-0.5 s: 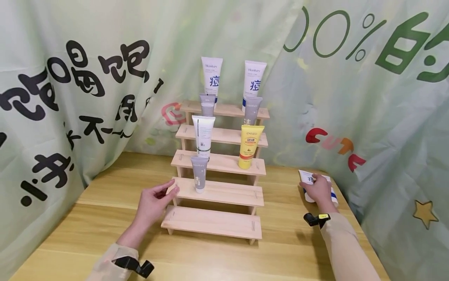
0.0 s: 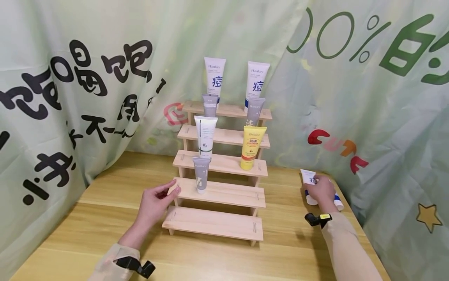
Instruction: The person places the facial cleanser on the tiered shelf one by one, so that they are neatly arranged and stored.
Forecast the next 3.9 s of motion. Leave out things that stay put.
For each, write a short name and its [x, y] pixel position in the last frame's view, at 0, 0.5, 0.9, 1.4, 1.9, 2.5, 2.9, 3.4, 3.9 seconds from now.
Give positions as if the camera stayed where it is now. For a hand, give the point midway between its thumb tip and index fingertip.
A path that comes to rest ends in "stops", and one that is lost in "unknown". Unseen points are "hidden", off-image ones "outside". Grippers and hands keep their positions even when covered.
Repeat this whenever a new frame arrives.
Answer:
white and blue cleanser tube: [310, 187] [314, 181] [316, 175] [313, 168] [305, 166] [290, 165] [279, 168] [263, 172] [253, 176]
right hand: [315, 181] [320, 174] [321, 168] [318, 162] [311, 159] [295, 161] [283, 164] [267, 171] [256, 175]

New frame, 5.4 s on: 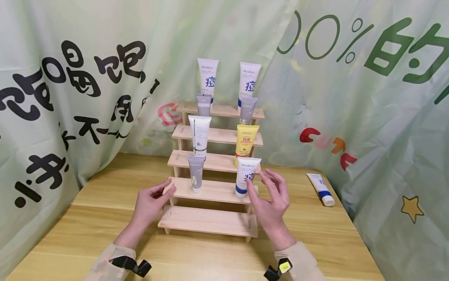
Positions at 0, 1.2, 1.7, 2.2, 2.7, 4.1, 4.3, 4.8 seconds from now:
white and blue cleanser tube: [321, 189] [320, 186] [320, 188] [320, 189] [319, 179] [307, 172] [304, 173] [290, 176]
right hand: [259, 176] [319, 178] [327, 181] [326, 183] [325, 175] [312, 170] [309, 171] [295, 175]

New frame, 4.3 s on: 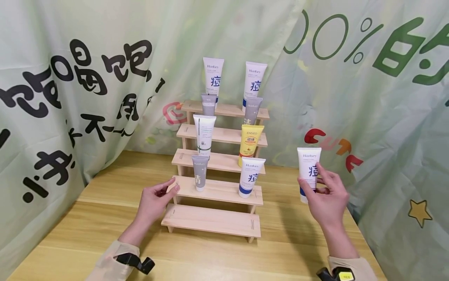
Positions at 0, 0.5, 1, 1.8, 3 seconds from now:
white and blue cleanser tube: [309, 174] [295, 177] [278, 183] [265, 197] [246, 206]
right hand: [314, 173] [300, 176] [283, 183] [270, 195] [249, 207]

